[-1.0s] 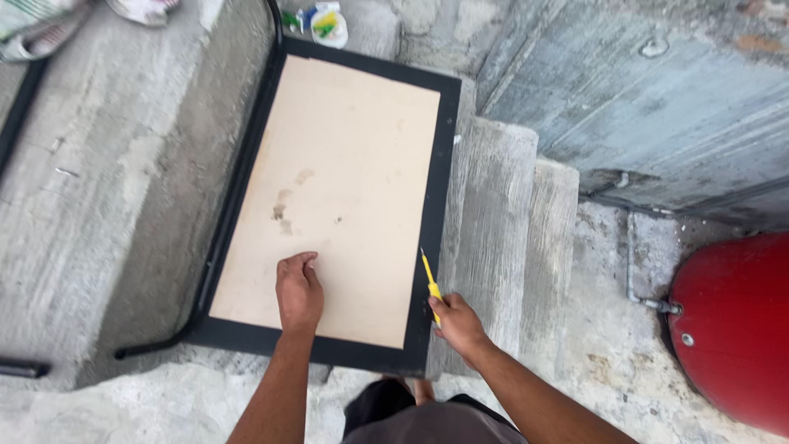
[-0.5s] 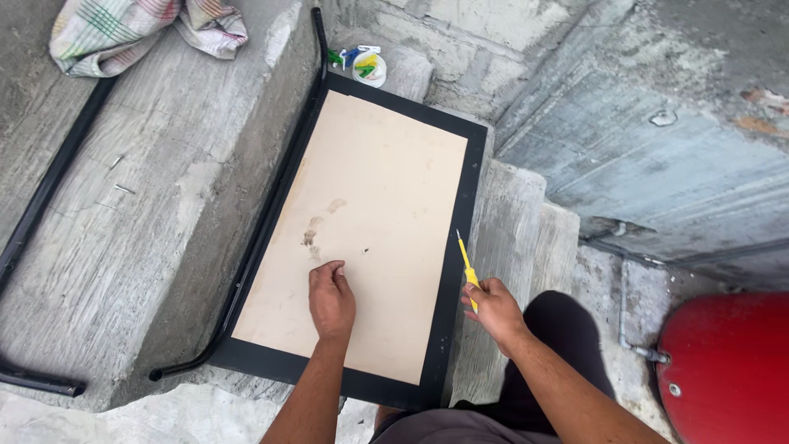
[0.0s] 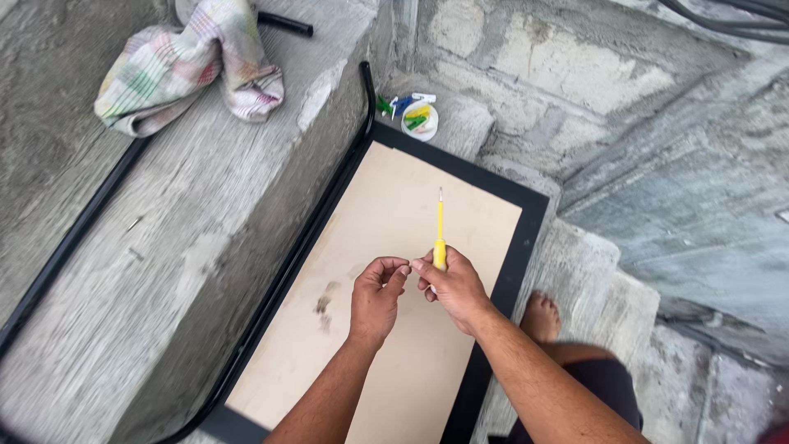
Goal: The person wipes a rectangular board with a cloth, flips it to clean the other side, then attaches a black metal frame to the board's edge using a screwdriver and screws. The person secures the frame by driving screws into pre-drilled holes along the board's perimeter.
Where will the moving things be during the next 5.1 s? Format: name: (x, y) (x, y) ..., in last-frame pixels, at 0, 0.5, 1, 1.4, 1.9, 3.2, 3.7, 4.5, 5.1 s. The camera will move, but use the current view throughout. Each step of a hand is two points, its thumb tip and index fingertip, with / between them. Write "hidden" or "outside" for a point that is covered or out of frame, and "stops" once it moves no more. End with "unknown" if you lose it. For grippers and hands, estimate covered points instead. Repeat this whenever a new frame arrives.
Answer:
yellow screwdriver: (440, 242) (419, 164) (418, 155) (412, 148) (365, 124) (363, 124) (365, 125) (351, 135) (353, 133)
black bent metal frame tube: (293, 263) (297, 251) (294, 255) (298, 245) (300, 251) (301, 251) (303, 246) (304, 242) (300, 239)
small metal screw: (408, 263) (395, 183) (401, 175) (394, 176) (351, 138) hidden (347, 139) hidden hidden
left hand: (403, 267)/(406, 265) (348, 176)/(337, 159) (343, 172)/(338, 161) (349, 177)/(339, 158) (346, 186)/(331, 160) (333, 182)/(327, 163) (335, 179)/(331, 161) (343, 172)/(336, 157) (343, 145)/(337, 140)
right hand: (417, 261)/(423, 263) (401, 179)/(401, 177) (406, 174)/(407, 173) (397, 166)/(399, 169) (354, 137)/(355, 132) (349, 133)/(351, 130) (351, 132)/(355, 130) (347, 138)/(345, 135) (352, 142)/(342, 135)

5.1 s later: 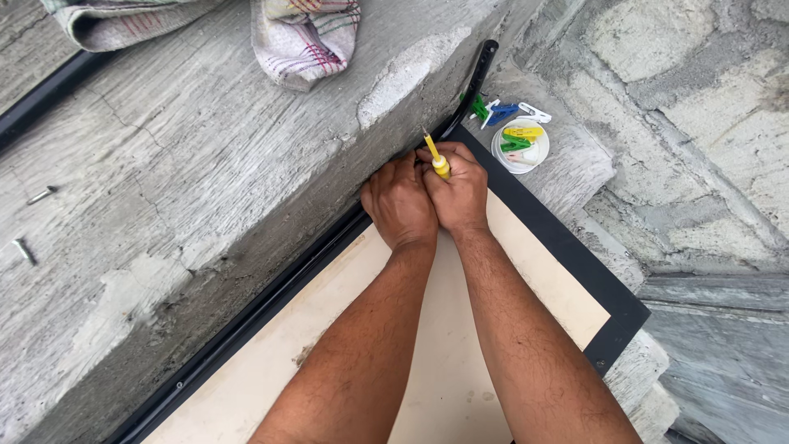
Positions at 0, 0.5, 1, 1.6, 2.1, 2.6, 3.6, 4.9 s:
yellow screwdriver: (438, 158) (454, 149) (462, 136) (459, 123) (459, 124) (547, 73) (488, 112) (479, 121)
black bent metal frame tube: (314, 257) (318, 257) (323, 243) (330, 245) (326, 250) (324, 253) (333, 246) (339, 244)
right hand: (431, 169)/(422, 154) (430, 159)/(423, 149) (436, 156)/(429, 150) (445, 162)/(452, 135) (447, 166)/(452, 130) (574, 85)/(589, 68) (519, 92)/(495, 91) (464, 97)/(473, 97)

